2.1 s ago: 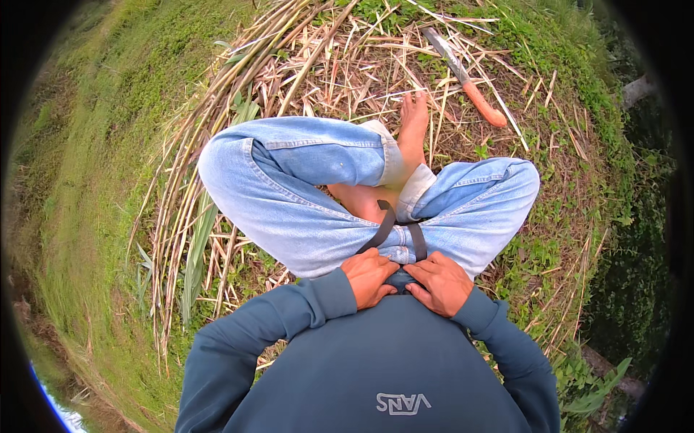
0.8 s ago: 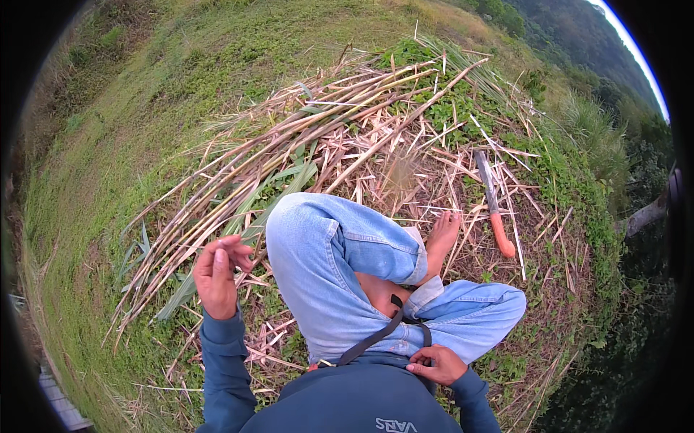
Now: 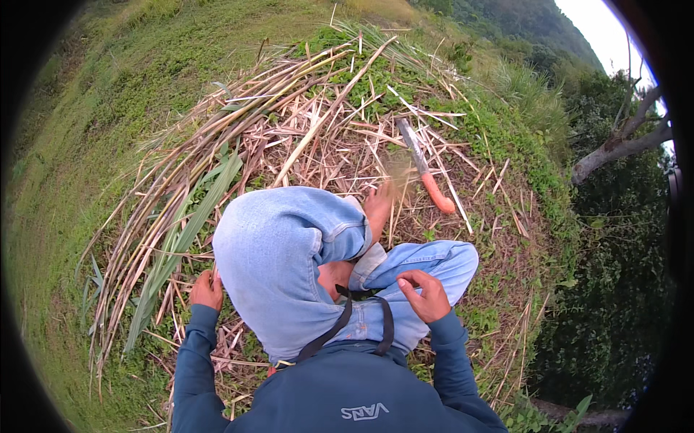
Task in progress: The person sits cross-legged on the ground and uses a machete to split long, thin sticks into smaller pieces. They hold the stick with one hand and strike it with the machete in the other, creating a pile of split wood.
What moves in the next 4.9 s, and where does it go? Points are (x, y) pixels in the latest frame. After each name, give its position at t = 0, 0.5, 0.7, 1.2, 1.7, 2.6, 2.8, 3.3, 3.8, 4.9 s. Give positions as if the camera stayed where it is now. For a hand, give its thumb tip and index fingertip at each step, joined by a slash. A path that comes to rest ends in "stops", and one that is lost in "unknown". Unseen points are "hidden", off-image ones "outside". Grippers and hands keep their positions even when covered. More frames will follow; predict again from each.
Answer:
machete with orange handle: (422, 165) (422, 165) (422, 165) (422, 165) (425, 165) (421, 173) (417, 179) (418, 184) stops
long thin cane stick: (293, 160) (290, 159) (318, 123) (284, 182) (317, 165) (315, 160) (336, 135) (322, 148) (377, 145) (392, 153)
left hand: (219, 275)/(211, 271) (270, 199)/(262, 196) (305, 142)/(298, 136) (231, 248)/(225, 238) (299, 182)/(290, 181) (287, 185)/(290, 193) (316, 155)/(318, 159) (294, 181)/(289, 179) (361, 174)/(355, 176) (379, 203)/(378, 202)
right hand: (403, 282)/(404, 279) (411, 262)/(410, 258) (416, 261)/(416, 259) (437, 219)/(437, 217) (428, 197)/(440, 179) (417, 205)/(429, 189) (416, 212)/(428, 196) (415, 218)/(428, 202) (365, 178)/(365, 185) (380, 189)/(382, 197)

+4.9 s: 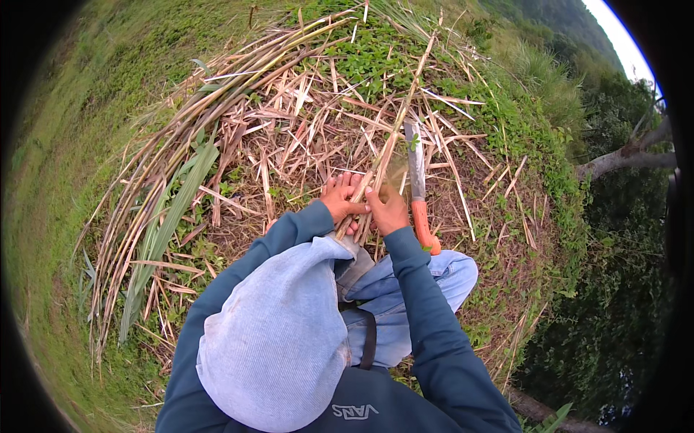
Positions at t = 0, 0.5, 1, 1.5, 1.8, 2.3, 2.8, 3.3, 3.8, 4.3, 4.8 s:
machete with orange handle: (418, 186) (418, 186) (418, 186) (418, 186) (416, 181) (488, 139) (404, 160) (378, 166) (376, 134) (369, 158) (351, 183)
long thin cane stick: (393, 135) (392, 124) (394, 124) (375, 117) (390, 115) (395, 99) (377, 98) (376, 103) (370, 99) (364, 102) (353, 104)
dry leaf sheath strip: (376, 184) (381, 175) (411, 167) hidden hidden hidden hidden hidden hidden hidden hidden
left hand: (368, 206)/(368, 201) (356, 192)/(356, 179) (347, 196)/(346, 181) (343, 181)/(354, 189) (355, 169)/(360, 181) (360, 144)/(363, 154) (344, 143)/(346, 152) (335, 164)/(338, 178) (325, 170)/(328, 181) (314, 180)/(321, 191) (303, 180)/(316, 189)
right hand: (370, 188)/(374, 195) (375, 183)/(371, 195) (426, 184)/(430, 197) (528, 187)/(542, 184) (403, 206)/(423, 201) (440, 164)/(454, 161) (411, 208)/(423, 197) (420, 176)/(427, 170) (406, 174)/(414, 167) (408, 194)/(413, 184) (393, 214)/(397, 202)

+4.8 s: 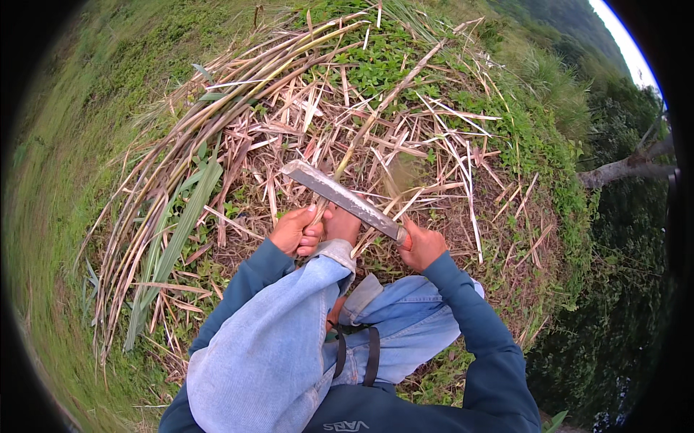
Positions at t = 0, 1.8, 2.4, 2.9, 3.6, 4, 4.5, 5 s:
machete with orange handle: (362, 210) (437, 214) stops
long thin cane stick: (367, 126) (417, 157) (442, 164) (447, 157) (434, 144) (435, 131) (437, 126) (437, 120)
left hand: (312, 207)/(326, 217) (378, 224)/(378, 228) (387, 224)/(399, 218) (396, 206)/(410, 205) (399, 278)/(397, 270) (281, 335)/(353, 292) unknown
right hand: (404, 240)/(408, 228) (368, 245)/(372, 248) (402, 252)/(398, 262) (411, 257)/(408, 269) (397, 251)/(396, 244) (396, 247)/(396, 238) (379, 229)/(377, 222) (376, 224)/(374, 219)

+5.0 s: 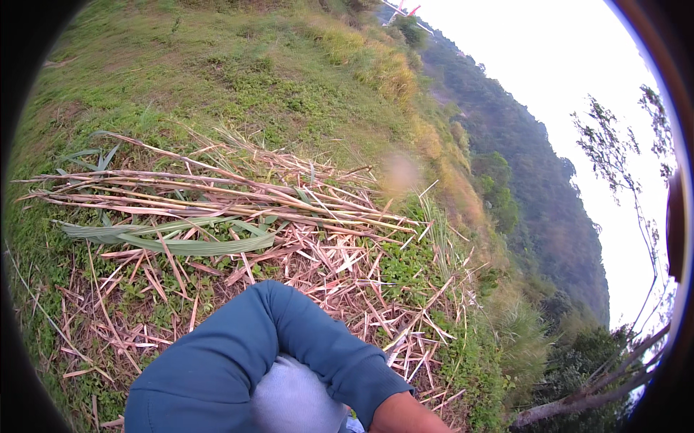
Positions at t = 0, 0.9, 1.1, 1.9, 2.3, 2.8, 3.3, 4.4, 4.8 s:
long thin cane stick: (418, 318) (417, 315) (415, 318) (420, 313) (419, 313) (417, 310) (409, 313) (390, 302) (393, 304)
left hand: outside outside outside outside outside outside (352, 354)/(337, 347) (354, 320)/(351, 328) (363, 320)/(363, 326)
right hand: (335, 359)/(334, 355) (333, 356)/(332, 352) (334, 358)/(333, 354) (331, 355)/(330, 352) (335, 358)/(333, 353) (337, 364)/(335, 359) (329, 352)/(331, 356) (355, 327)/(353, 330) (372, 322)/(376, 329)

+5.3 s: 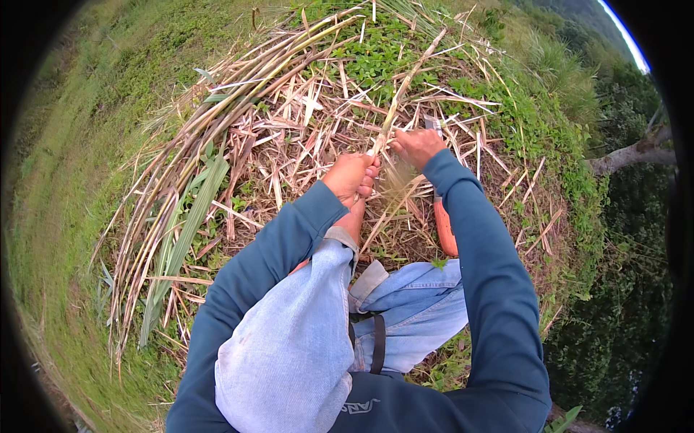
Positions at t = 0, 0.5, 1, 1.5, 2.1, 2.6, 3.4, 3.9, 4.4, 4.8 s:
long thin cane stick: (395, 106) (401, 116) (468, 138) (449, 144) (331, 118) (357, 124) (323, 125) (327, 117) (263, 118) (277, 112)
left hand: (372, 158)/(377, 164) (381, 170)/(381, 181) (307, 189)/(315, 169) (327, 188)/(328, 178) (298, 167)/(303, 167) (329, 164)/(323, 157) (303, 159)/(306, 156) (270, 145)/(278, 139) (257, 141)/(250, 127) (253, 138)/(257, 132)
right hand: (388, 144)/(401, 141) (458, 159)/(473, 141) (459, 178)/(451, 185) (425, 179)/(414, 180) (477, 313)/(488, 305) unknown

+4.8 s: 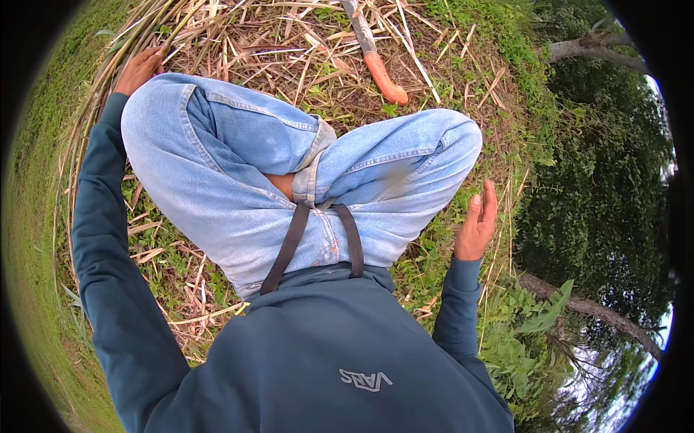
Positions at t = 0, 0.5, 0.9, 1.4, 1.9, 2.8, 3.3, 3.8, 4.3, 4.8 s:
machete with orange handle: (368, 45) (368, 45) (368, 45) (372, 48) outside (378, 44) (285, 78) (291, 70) (283, 83) (327, 38)
long thin cane stick: (184, 22) outside outside outside outside outside outside outside outside outside
left hand: (163, 52)/(167, 50) (176, 65)/(183, 54) (171, 38)/(167, 50) (157, 67)/(157, 75) (158, 59)/(163, 73) (214, 29)/(222, 25) (232, 58)/(237, 74) (213, 78)/(230, 83) (196, 75)/(210, 82) (219, 83)/(234, 80)
right hand: (470, 201)/(477, 183) (522, 175)/(522, 167) (483, 170)/(483, 163) (376, 81)/(390, 71) (389, 16)/(394, 21) (359, 94)/(365, 89) (324, 131)/(339, 121) (346, 98)/(355, 92) (334, 111)/(345, 105) (349, 92)/(358, 89)

